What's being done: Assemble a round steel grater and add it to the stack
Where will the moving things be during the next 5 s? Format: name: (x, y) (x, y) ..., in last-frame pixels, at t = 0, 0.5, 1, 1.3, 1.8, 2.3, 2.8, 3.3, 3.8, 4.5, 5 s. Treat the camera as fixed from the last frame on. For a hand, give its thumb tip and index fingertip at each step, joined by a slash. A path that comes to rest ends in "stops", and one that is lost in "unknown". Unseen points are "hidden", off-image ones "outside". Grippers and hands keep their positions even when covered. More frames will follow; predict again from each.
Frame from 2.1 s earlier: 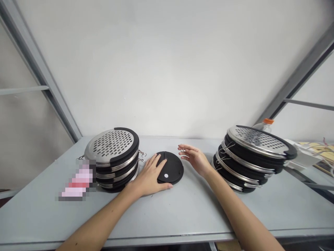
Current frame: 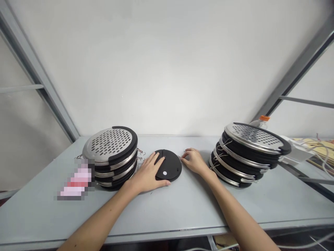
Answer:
small metal wire clip: (182, 157) (184, 147) (188, 142) (188, 143) (188, 146) (192, 144) (190, 150) (183, 151) (183, 161) (183, 148) (175, 147)
right hand: (181, 157)/(183, 159) (183, 147)/(183, 145) (185, 145)/(182, 143) (184, 144)/(181, 145) (182, 146)/(180, 146) (186, 144)/(183, 144) (185, 148)/(182, 147) (180, 149)/(178, 149) (171, 160)/(170, 158) (177, 147)/(175, 147) (169, 146)/(167, 147)

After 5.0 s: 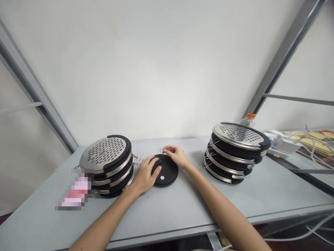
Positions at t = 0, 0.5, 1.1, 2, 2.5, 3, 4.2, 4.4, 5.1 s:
small metal wire clip: (162, 151) (158, 154) (159, 154) (158, 154) (156, 153) (159, 153) (162, 152) (160, 154) (161, 157)
left hand: (158, 165)/(159, 157) (157, 156)/(159, 154) (158, 156)/(158, 154) (157, 155)/(158, 152) (155, 151)/(155, 153) (156, 154)/(157, 153) (160, 161)/(159, 153) stops
right hand: (163, 149)/(162, 150) (161, 152)/(159, 152) (164, 153)/(159, 153) (162, 155)/(159, 154) (159, 157)/(157, 150) (167, 150)/(163, 144) (167, 152)/(162, 152) (166, 154)/(160, 154) (165, 157)/(159, 158)

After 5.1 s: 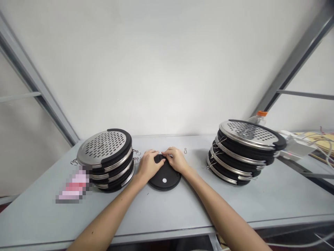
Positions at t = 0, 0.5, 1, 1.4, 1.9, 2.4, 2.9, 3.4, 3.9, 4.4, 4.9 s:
small metal wire clip: (162, 155) (161, 153) (161, 154) (162, 153) (163, 154) (162, 154) (162, 154) (163, 155) (165, 155) (166, 154) (170, 154)
left hand: (163, 160)/(160, 153) (163, 161)/(162, 154) (164, 161)/(162, 154) (163, 160)/(163, 155) (164, 161)/(163, 153) (164, 160)/(164, 154) (164, 160)/(164, 155) (164, 159)/(164, 158) (164, 159)/(166, 157) (164, 159)/(168, 156) (173, 169)/(172, 158)
right hand: (167, 155)/(160, 155) (166, 154)/(160, 156) (166, 154)/(161, 156) (166, 154)/(161, 157) (168, 155)/(162, 158) (168, 155)/(163, 157) (169, 155)/(164, 158) (169, 154)/(164, 158) (169, 154)/(165, 159) (170, 155)/(166, 155) (170, 154)/(168, 153)

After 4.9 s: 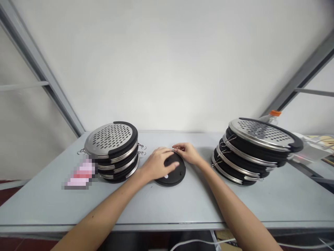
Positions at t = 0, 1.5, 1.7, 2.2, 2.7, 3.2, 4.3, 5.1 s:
round black and steel grater: (170, 169) (168, 145) (168, 145) (175, 150) (175, 145) (172, 148) (163, 134) (114, 133)
left hand: (177, 165)/(176, 154) (161, 142)/(164, 140) (160, 142)/(164, 140) (160, 146)/(164, 138) (169, 160)/(179, 150) (169, 159)/(179, 152) (154, 149)/(162, 132) (118, 149)/(125, 144)
right hand: (174, 149)/(171, 148) (189, 133)/(183, 135) (184, 136)/(179, 133) (180, 138)/(179, 136) (186, 133)/(177, 136) (182, 137)/(177, 136) unknown

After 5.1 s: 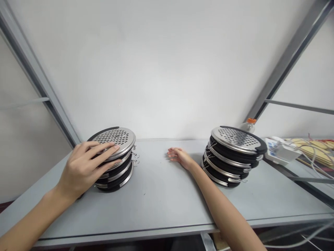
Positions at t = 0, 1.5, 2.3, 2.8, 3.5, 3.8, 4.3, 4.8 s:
round black and steel grater: (111, 144) (104, 143) (110, 140) (127, 129) (140, 121) stops
stack of round steel graters: (113, 172) (113, 172) (113, 165) (128, 149) (140, 139) stops
left hand: (114, 158)/(120, 153) (94, 191)/(68, 175) (115, 183)/(103, 170) (130, 167)/(118, 157) (142, 155)/(129, 147) (141, 155)/(129, 146) stops
right hand: (171, 148)/(169, 150) (171, 149)/(169, 150) (171, 149)/(169, 150) (169, 150)/(167, 152) (169, 151)/(167, 152) (166, 154)/(164, 155) (243, 179)/(290, 174) (226, 180)/(235, 169)

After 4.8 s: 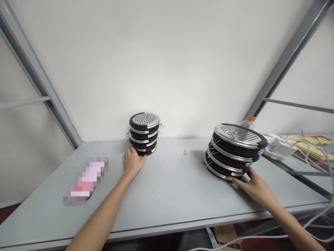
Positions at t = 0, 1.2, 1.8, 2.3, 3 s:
stack of round steel graters: (234, 152) (192, 135) (190, 133) stops
left hand: (143, 155)/(132, 146) (143, 155)/(132, 146) (143, 155)/(133, 146) (143, 155)/(133, 146) (164, 169)/(163, 159)
right hand: (229, 175)/(236, 166) (194, 154)/(195, 143) (192, 151)/(192, 140) (190, 149)/(191, 139) (180, 156)/(178, 153)

